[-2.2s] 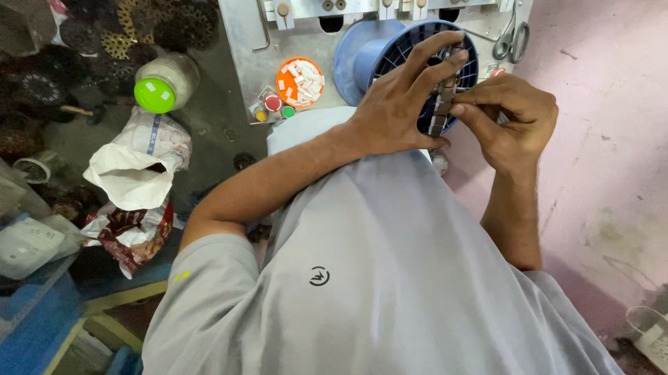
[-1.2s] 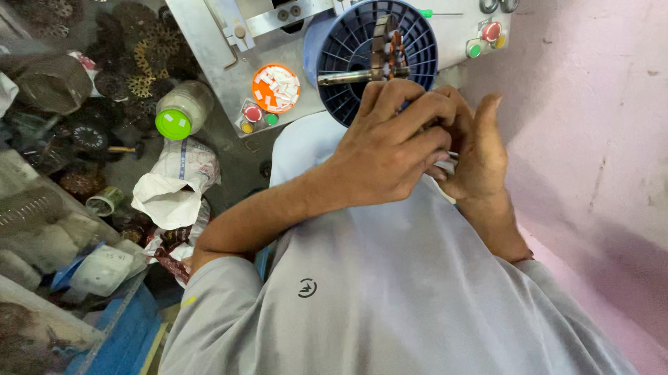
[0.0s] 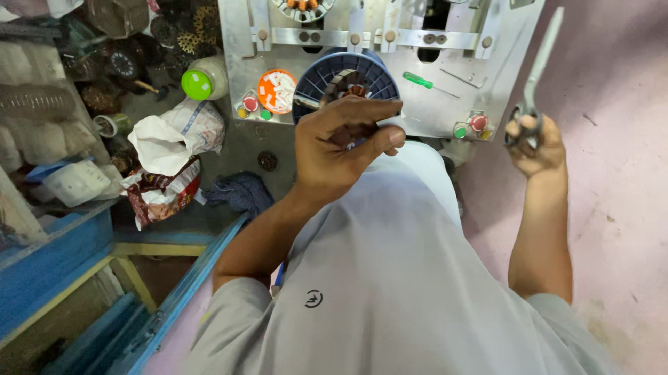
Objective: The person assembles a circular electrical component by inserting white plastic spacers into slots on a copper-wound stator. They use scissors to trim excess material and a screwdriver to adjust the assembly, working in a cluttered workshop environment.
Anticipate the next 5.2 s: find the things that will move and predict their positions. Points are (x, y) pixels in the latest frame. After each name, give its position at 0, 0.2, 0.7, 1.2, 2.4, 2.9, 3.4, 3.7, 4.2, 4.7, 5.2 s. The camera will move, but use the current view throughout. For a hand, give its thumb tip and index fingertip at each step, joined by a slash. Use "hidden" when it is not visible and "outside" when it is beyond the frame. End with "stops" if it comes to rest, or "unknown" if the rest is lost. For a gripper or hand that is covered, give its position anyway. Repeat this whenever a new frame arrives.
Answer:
black-handled scissors: (530, 92) (521, 134) (315, 270) (241, 295) (390, 159) (396, 165) (423, 175) (489, 153) (470, 164) (453, 167) (465, 153)
small white plastic spacer: (395, 121) (366, 109) (261, 89) (253, 92) (336, 75) (340, 83) (368, 99) (405, 108) (446, 93) (443, 99) (473, 112)
left hand: (395, 134)/(394, 106) (364, 121)/(362, 98) (260, 96)/(257, 80) (252, 99)/(250, 84) (334, 88)/(329, 74) (338, 95)/(334, 84) (365, 113)/(362, 96) (402, 117)/(399, 105) (444, 107)/(441, 87) (438, 110)/(436, 100) (470, 117)/(467, 107)
right hand: (525, 115)/(516, 115) (517, 191)/(495, 169) (302, 293)/(331, 235) (240, 314)/(282, 252) (378, 216)/(389, 193) (381, 223)/(397, 202) (408, 229)/(427, 215) (465, 208)/(479, 183) (457, 215)/(471, 189) (445, 218)/(459, 195) (465, 211)/(463, 188)

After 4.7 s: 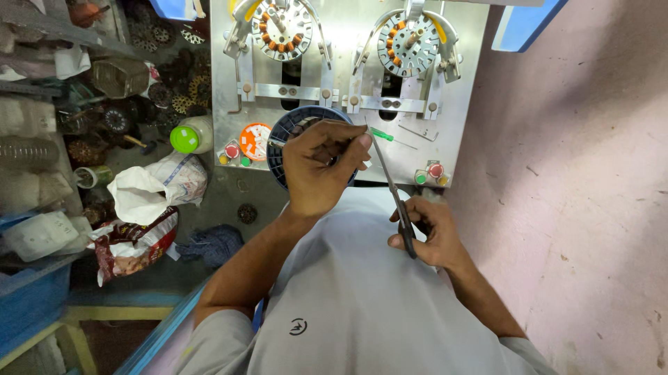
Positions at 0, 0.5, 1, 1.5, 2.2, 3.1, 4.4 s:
black-handled scissors: (397, 198) (407, 186) (471, 125) (452, 103) (439, 123) stops
copper-wound stator with shaft: (305, 130) (305, 130) (305, 130) (305, 130) (305, 130) (286, 130) (294, 136)
small white plastic spacer: (367, 131) (393, 142) (398, 152) (390, 158) (358, 163) (284, 123) (287, 139)
left hand: (364, 140)/(362, 133) (390, 146)/(388, 139) (402, 161)/(400, 146) (386, 158)/(384, 151) (354, 167)/(352, 157) (298, 165)/(275, 91) (268, 136)/(269, 126)
right hand: (389, 243)/(402, 223) (405, 234)/(406, 217) (451, 147)/(471, 154) (441, 131)/(446, 119) (365, 172)/(371, 165) (289, 126)/(290, 122) (304, 151)/(306, 143)

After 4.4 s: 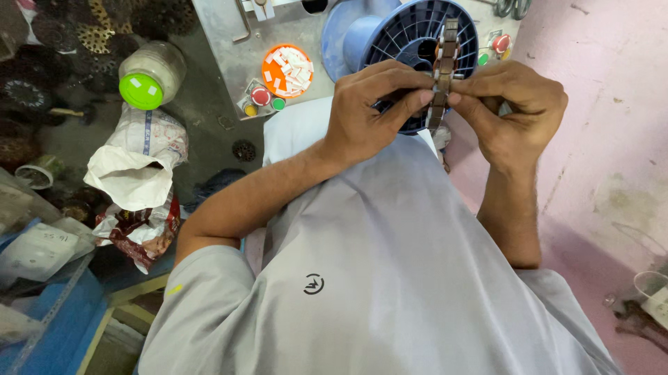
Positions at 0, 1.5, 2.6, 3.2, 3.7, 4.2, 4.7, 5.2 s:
black-handled scissors: (511, 6) (511, 6) outside (636, 34) (596, 87) (595, 79) outside outside
copper-wound stator with shaft: (444, 78) (425, 68) stops
small white plastic spacer: hidden (488, 176) (591, 94) (657, 27) outside outside outside (607, 124)
left hand: (430, 92)/(431, 77) (477, 188)/(481, 180) (588, 101)/(592, 87) (660, 36)/(660, 13) outside outside outside (602, 128)/(603, 123)
right hand: (453, 93)/(463, 84) (520, 114)/(462, 135) (502, 5)/outside (639, 90)/(599, 70) (594, 144)/(597, 117) (599, 137)/(597, 110) (558, 14)/(588, 12) (599, 92)/(602, 71)

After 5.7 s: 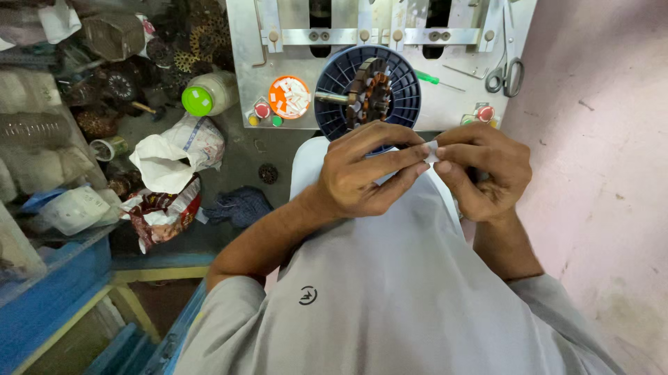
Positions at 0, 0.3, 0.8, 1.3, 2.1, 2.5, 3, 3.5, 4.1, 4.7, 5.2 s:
black-handled scissors: (506, 59) (506, 59) (506, 59) (506, 59) (506, 59) (506, 59) (506, 59) (506, 59) (506, 59) (567, 75) (392, 155)
small white plastic spacer: (431, 152) (365, 138) (374, 83) (373, 87) (368, 94) (366, 103) hidden hidden hidden hidden hidden
small white plastic spacer: hidden hidden hidden hidden hidden hidden hidden (363, 120) (365, 99) (347, 91) (306, 62)
left hand: (423, 161)/(424, 150) (357, 143)/(352, 138) (384, 137)/(373, 49) (385, 141)/(370, 53) (351, 93)/(357, 86) (353, 104)/(351, 84) (363, 164)/(364, 153) (352, 122)/(347, 116) (362, 106)/(361, 93) (348, 100)/(345, 82) (311, 73)/(306, 52)
right hand: (434, 158)/(444, 148) (371, 141)/(378, 125) (384, 89)/(385, 79) (382, 90)/(386, 86) (380, 98)/(389, 93) (378, 106)/(383, 101) (433, 123)/(388, 114) (549, 94)/(525, 120) (514, 71)/(535, 57) (562, 87)/(549, 97) (373, 210)/(384, 183)

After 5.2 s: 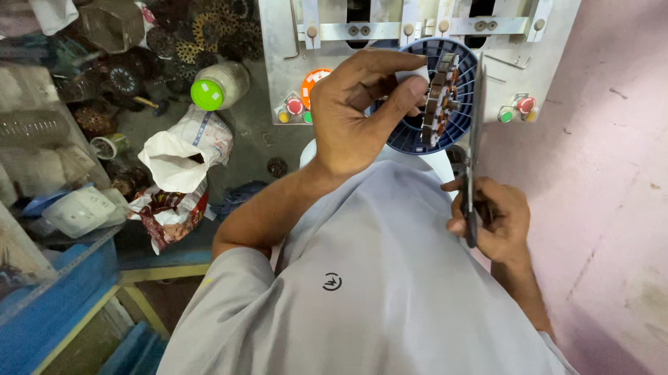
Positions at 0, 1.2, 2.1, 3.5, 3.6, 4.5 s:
black-handled scissors: (470, 167) (444, 167) (564, 74) (536, 67) stops
small white plastic spacer: (414, 75) (430, 82) (490, 140) (495, 149) (479, 131) (439, 105)
left hand: (419, 86)/(416, 64) (424, 91)/(427, 73) (480, 138)/(485, 130) (482, 154)/(493, 150) (475, 155)/(490, 128) (448, 151)/(448, 54)
right hand: (447, 222)/(453, 193) (423, 225)/(435, 211) (533, 86)/(559, 95) (491, 148)/(503, 129) (483, 134)/(494, 117) (447, 107)/(450, 98)

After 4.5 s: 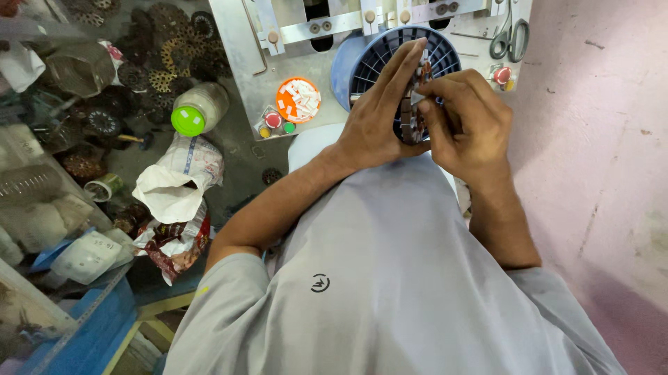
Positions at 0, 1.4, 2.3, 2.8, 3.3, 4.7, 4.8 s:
black-handled scissors: (510, 29) (510, 29) (510, 29) (515, 30) (545, 31) (546, 102) (549, 100)
copper-wound stator with shaft: (415, 96) (411, 98) (441, 87) stops
small white plastic spacer: hidden hidden (484, 158) (527, 109) (565, 60) (602, 11) (609, 11)
left hand: (435, 138)/(415, 47) (396, 112)/(393, 100) (473, 158)/(477, 146) (524, 120)/(521, 101) (567, 66)/(557, 54) (604, 23)/(593, 9) (608, 22)/(597, 10)
right hand: (425, 98)/(426, 89) (421, 109)/(425, 99) (531, 90)/(459, 104) (512, 37)/(531, 30) (556, 46)/(549, 57) (556, 156)/(551, 132) (557, 155)/(552, 131)

